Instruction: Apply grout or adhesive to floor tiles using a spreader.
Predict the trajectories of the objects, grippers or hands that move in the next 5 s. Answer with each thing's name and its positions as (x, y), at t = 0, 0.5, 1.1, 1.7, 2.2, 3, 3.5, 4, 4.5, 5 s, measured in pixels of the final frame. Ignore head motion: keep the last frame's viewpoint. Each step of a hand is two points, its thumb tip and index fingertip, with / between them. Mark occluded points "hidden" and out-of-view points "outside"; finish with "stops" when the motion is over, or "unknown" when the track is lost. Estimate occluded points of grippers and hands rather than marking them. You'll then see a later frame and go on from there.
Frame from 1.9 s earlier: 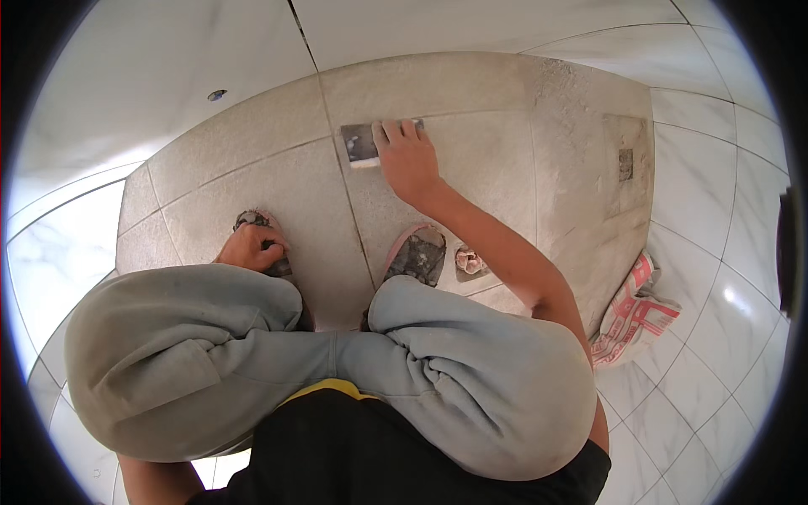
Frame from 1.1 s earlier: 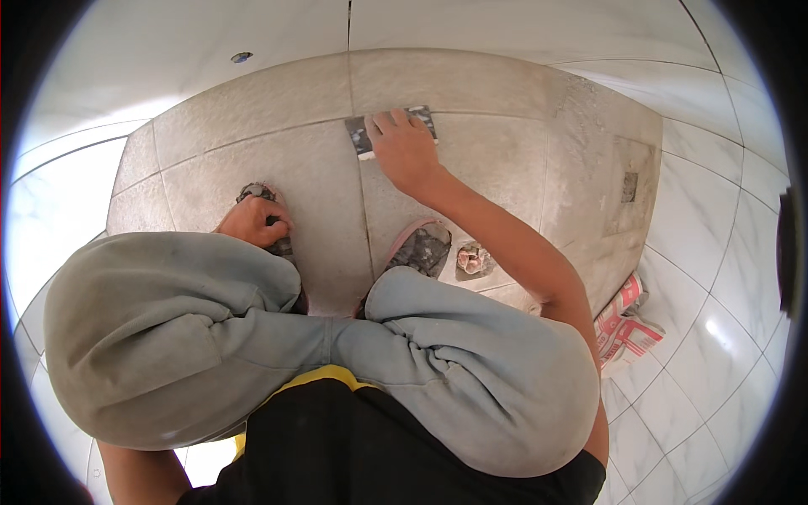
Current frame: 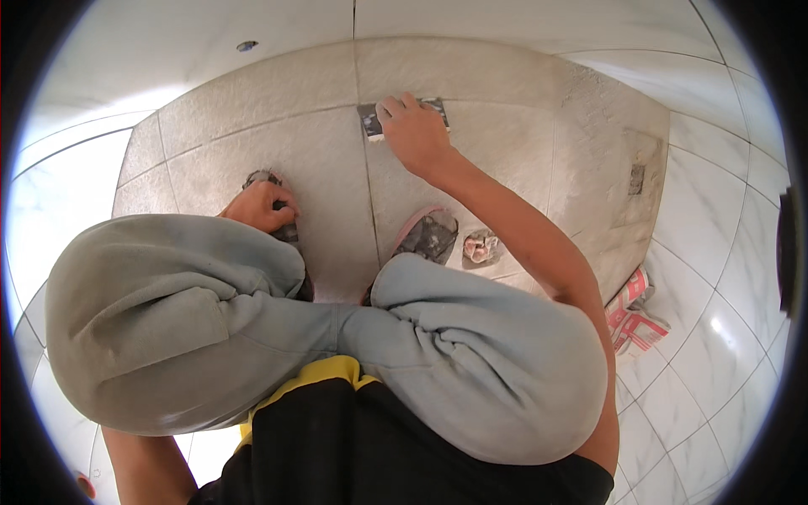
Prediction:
dark rectangular spreader with white grip: (403, 119) (409, 66) (425, 79) (398, 85) (417, 75) (401, 84) (398, 112) (530, 83) (542, 88) (528, 85)
left hand: (288, 214)/(292, 212) (260, 237)/(269, 229) (247, 242)/(260, 225) (253, 263)/(272, 219) stops
right hand: (396, 126)/(391, 114) (401, 71)/(412, 52) (419, 81)/(435, 62) (393, 92)/(403, 71) (406, 89)/(420, 69) (400, 83)/(402, 71) (401, 105)/(402, 88) (526, 88)/(528, 78) (542, 89)/(536, 75) (520, 85)/(522, 73)

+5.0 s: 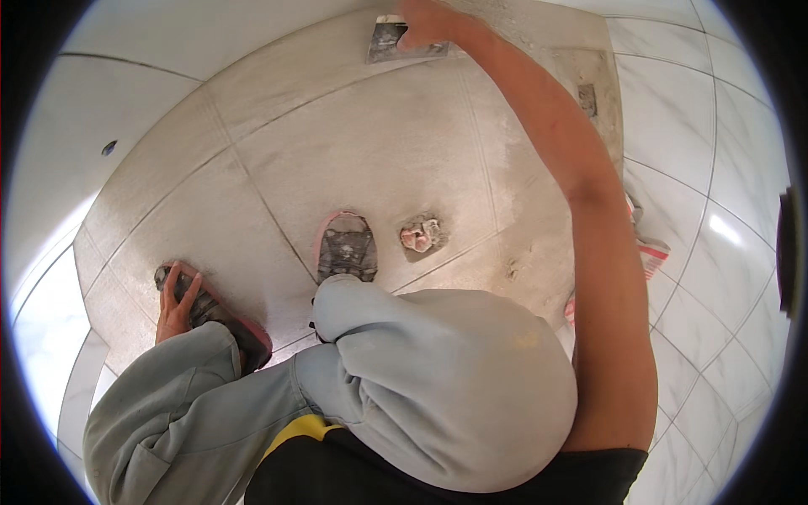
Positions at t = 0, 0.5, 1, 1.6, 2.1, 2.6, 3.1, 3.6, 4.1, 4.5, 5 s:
dark rectangular spreader with white grip: (408, 39) (355, 51) (264, 156) (456, 62) (486, 68) (369, 120) (250, 151) (278, 90) (454, 35) (268, 111) (269, 111)
right hand: (396, 44)/(397, 30) (343, 63)/(340, 48) (249, 178)/(248, 159) (411, 75)/(423, 66) (461, 79)/(469, 70) (366, 137)/(356, 112) (279, 107)/(283, 90) (256, 119)/(262, 103) (440, 43)/(448, 48) (262, 112)/(280, 111) (248, 102)/(274, 98)

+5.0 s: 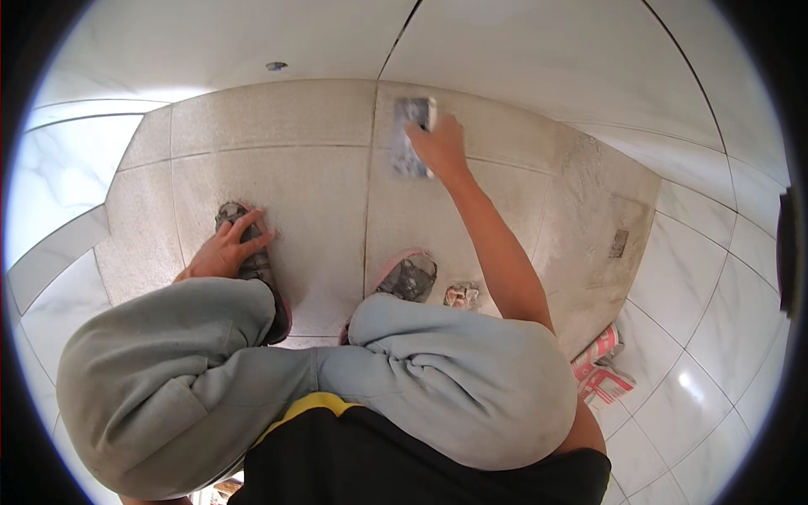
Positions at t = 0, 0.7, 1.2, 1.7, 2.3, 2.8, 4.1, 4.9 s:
dark rectangular spreader with white grip: (414, 136) (425, 133) (396, 119) (414, 133) (274, 142) (327, 118) (351, 111) (366, 128)
left hand: (242, 265)/(269, 234) (247, 265)/(273, 226) (244, 275)/(268, 235) (258, 249)/(284, 221) (261, 135)/(266, 149) (322, 115)/(309, 128) (352, 107)/(351, 104) (327, 143)/(337, 136)
right hand: (405, 117)/(422, 128) (428, 119)/(442, 121) (398, 111)/(412, 118) (398, 157)/(412, 140) (302, 186)/(296, 158) (326, 160)/(333, 140) (358, 154)/(368, 120) (378, 154)/(390, 144)

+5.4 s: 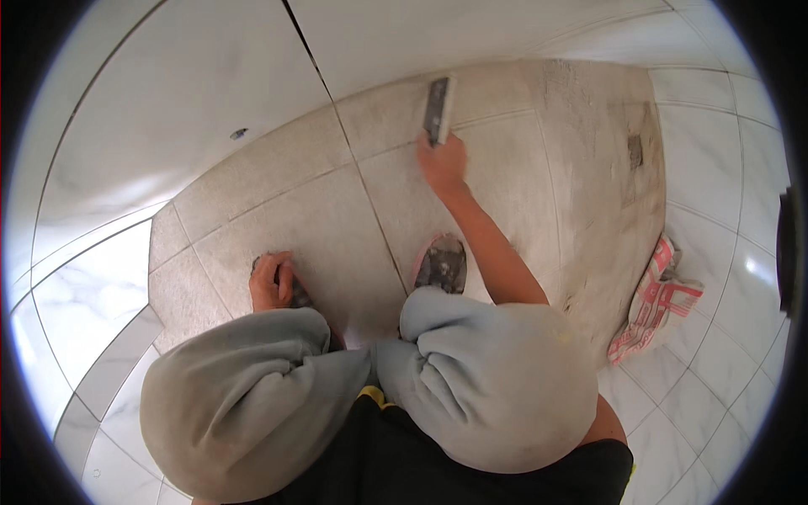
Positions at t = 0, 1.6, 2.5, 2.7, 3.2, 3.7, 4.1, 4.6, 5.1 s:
dark rectangular spreader with white grip: (438, 114) (519, 101) (462, 104) (374, 131) (540, 91) (428, 126) (489, 88) (468, 107) (523, 85)
right hand: (415, 137)/(426, 133) (512, 89)/(520, 99) (442, 100)/(446, 112) (378, 126)/(389, 128) (521, 95)/(523, 91) (452, 113)/(443, 102) (496, 97)/(490, 82) (493, 95)/(481, 80) (515, 100)/(516, 93)

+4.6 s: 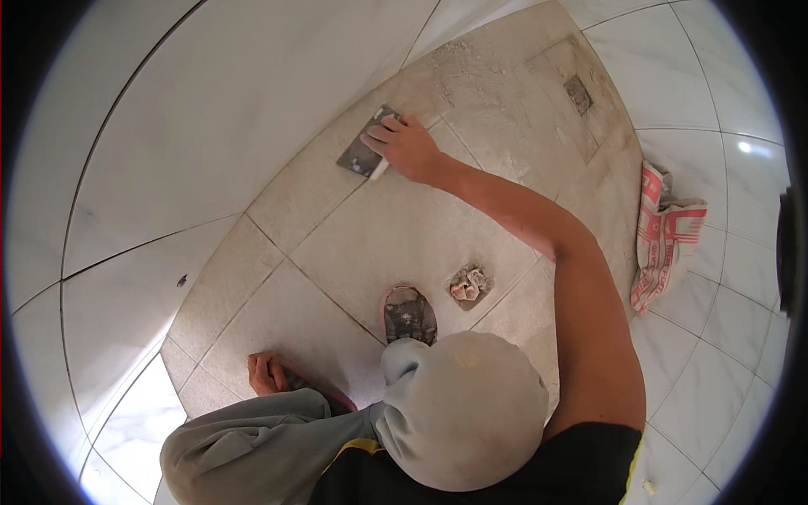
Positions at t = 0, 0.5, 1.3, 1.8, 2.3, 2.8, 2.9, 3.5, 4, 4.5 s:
dark rectangular spreader with white grip: (371, 143) (419, 88) (342, 172) (421, 96) (465, 77) (386, 118) (407, 82) (266, 246) (283, 231) (321, 197)
right hand: (391, 117)/(371, 108) (418, 108)/(417, 99) (357, 185)/(352, 168) (415, 111)/(416, 108) (440, 90)/(444, 90) (416, 100)/(417, 96) (428, 90)/(432, 88) (263, 248)/(275, 250) (286, 219)/(303, 207) (320, 171)/(339, 156)

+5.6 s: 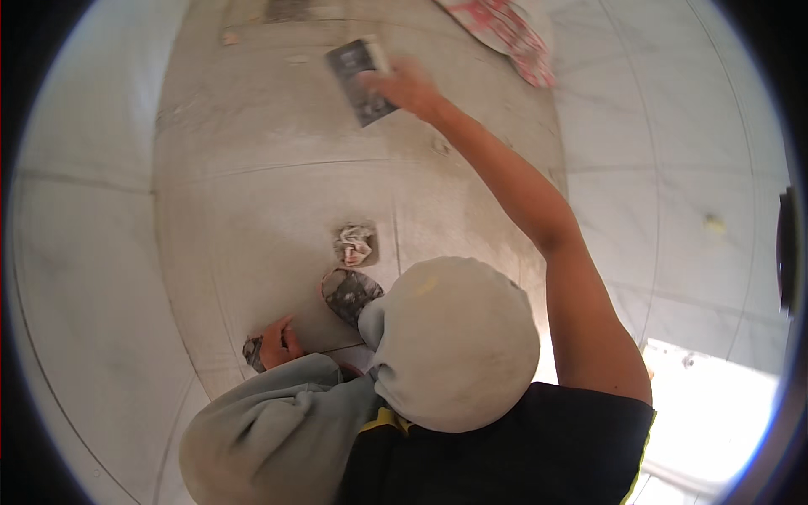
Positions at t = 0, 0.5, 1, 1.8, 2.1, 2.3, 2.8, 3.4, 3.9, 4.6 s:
dark rectangular spreader with white grip: (365, 81) (479, 244) (475, 132) (444, 110) (387, 138) (326, 205) (451, 87) (193, 107) (225, 121) (366, 91)
left hand: (288, 327)/(286, 318) (281, 334)/(280, 326) (264, 341)/(261, 335) (265, 333)/(265, 326) (265, 335)/(265, 327) (263, 339)/(263, 331) (247, 323)/(245, 315) (268, 270)/(265, 262) (259, 277)/(260, 268) (261, 274)/(263, 267)
right hand: (365, 83)/(376, 86) (475, 243)/(481, 252) (471, 138)/(473, 130) (448, 120)/(452, 109) (391, 153)/(387, 144) (322, 209)/(312, 194) (448, 100)/(447, 75) (190, 101)/(204, 106) (213, 117)/(228, 115) (350, 79)/(372, 82)

